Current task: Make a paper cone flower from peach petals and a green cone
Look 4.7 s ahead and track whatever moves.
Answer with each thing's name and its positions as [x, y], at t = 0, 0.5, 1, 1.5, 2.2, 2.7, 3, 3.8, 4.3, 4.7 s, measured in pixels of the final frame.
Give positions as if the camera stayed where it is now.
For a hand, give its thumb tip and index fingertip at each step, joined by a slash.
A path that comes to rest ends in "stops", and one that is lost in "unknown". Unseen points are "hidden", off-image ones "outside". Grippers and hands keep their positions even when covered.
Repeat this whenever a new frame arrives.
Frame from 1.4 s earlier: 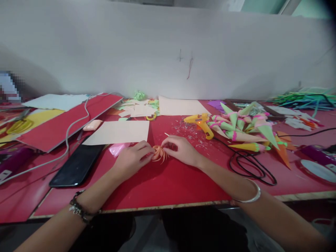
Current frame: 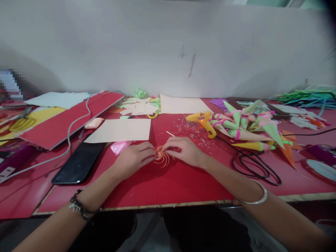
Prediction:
peach paper petal flower: [162, 157] [163, 160] [161, 162] [162, 164] [162, 166] [162, 166] [162, 166] [161, 159] [161, 156] [161, 156]
right hand: [166, 152]/[162, 153] [164, 154]/[164, 157] [164, 156]/[164, 158] [165, 157]/[163, 158] [165, 158]/[163, 160] [166, 158]/[164, 159] [165, 159]/[164, 160] [165, 158]/[165, 160] [166, 155]/[166, 157] [167, 155]/[167, 157]

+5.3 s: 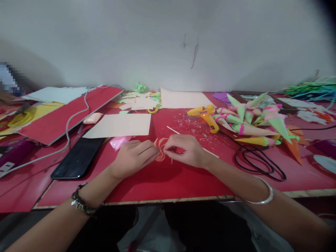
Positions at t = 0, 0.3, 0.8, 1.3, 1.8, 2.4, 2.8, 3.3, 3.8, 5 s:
left hand: [157, 153]/[155, 152] [156, 153]/[154, 152] [157, 154]/[155, 150] [164, 161]/[164, 135] [160, 156]/[161, 139] [161, 157]/[163, 142] [160, 157]/[161, 144] [157, 157]/[158, 145] [161, 164]/[165, 147] [158, 151]/[156, 151]
right hand: [166, 152]/[165, 154] [166, 153]/[164, 156] [167, 150]/[166, 151] [165, 154]/[165, 154] [166, 147]/[165, 145] [166, 151]/[160, 150] [166, 154]/[161, 145] [163, 162]/[158, 147] [165, 154]/[165, 153] [166, 150]/[161, 151]

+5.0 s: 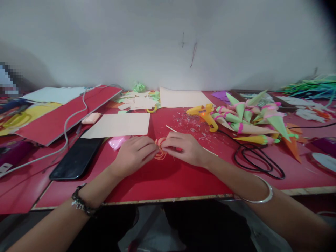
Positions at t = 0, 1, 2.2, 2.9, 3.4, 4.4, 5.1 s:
left hand: [157, 150]/[155, 150] [159, 155]/[157, 143] [161, 157]/[164, 139] [159, 156]/[161, 140] [159, 156]/[162, 142] [162, 159]/[162, 146] [162, 157]/[163, 142]

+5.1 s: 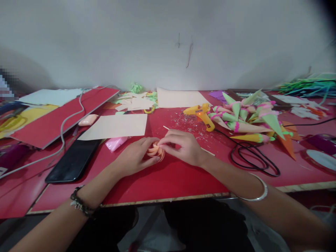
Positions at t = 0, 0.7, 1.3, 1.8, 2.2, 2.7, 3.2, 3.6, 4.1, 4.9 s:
peach paper petal flower: [156, 151] [158, 152] [157, 156] [157, 156] [157, 156] [160, 155] stops
left hand: [159, 158]/[160, 143] [154, 149]/[156, 144] [155, 148]/[155, 150] [156, 148]/[154, 150] [157, 148]/[152, 150] [156, 148]/[156, 144] [155, 148]/[155, 148] [156, 149]/[155, 150] stops
right hand: [162, 146]/[159, 148] [163, 141]/[166, 147] [161, 146]/[162, 148] [161, 146]/[161, 150] [161, 147]/[162, 150] [161, 147]/[160, 144] [160, 148]/[159, 149] [159, 148]/[160, 150] [161, 146]/[161, 148] [163, 146]/[157, 143]

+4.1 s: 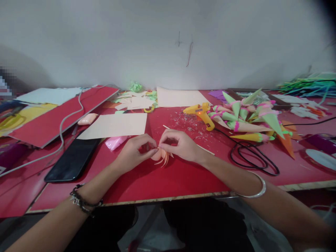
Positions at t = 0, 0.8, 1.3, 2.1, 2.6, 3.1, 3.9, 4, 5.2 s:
peach paper petal flower: [161, 156] [161, 154] [161, 154] [161, 153] [162, 150] [158, 144] [160, 140] [160, 140] [159, 151]
left hand: [156, 149]/[156, 149] [157, 150]/[155, 151] [157, 151]/[155, 149] [157, 148]/[156, 151] [157, 148]/[155, 149] [153, 144]/[151, 145] [151, 142]/[153, 143] [151, 141]/[153, 143] [155, 149]/[155, 151]
right hand: [160, 145]/[161, 147] [163, 145]/[157, 142] [161, 147]/[160, 149] [162, 142]/[164, 145] [167, 133]/[168, 135] [165, 137]/[168, 140] [170, 135]/[172, 133] [168, 140]/[169, 134] [163, 147]/[163, 150]

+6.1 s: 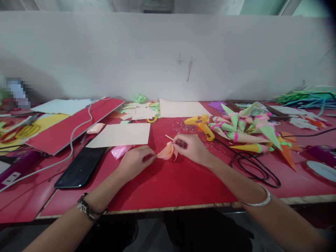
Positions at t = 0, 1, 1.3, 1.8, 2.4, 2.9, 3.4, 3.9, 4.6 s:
peach paper petal flower: [167, 151] [163, 142] [157, 136] [149, 119] stops
peach paper sheet: [121, 135] [114, 131] [106, 131] [100, 113] [70, 99] [161, 153] [172, 172] [179, 166] [173, 166]
left hand: [154, 156]/[154, 157] [133, 140]/[135, 137] [123, 135]/[126, 128] [98, 124]/[107, 127] [49, 114]/[70, 121] [120, 171]/[139, 156] [148, 204]/[161, 176] [160, 196]/[165, 167] [165, 187]/[162, 157]
right hand: [175, 145]/[175, 146] [172, 140]/[168, 141] [168, 136]/[164, 137] [157, 118]/[156, 120] [172, 135]/[169, 136] [185, 149]/[190, 121] [198, 181]/[187, 185] [200, 174]/[193, 176] [175, 160]/[179, 165]

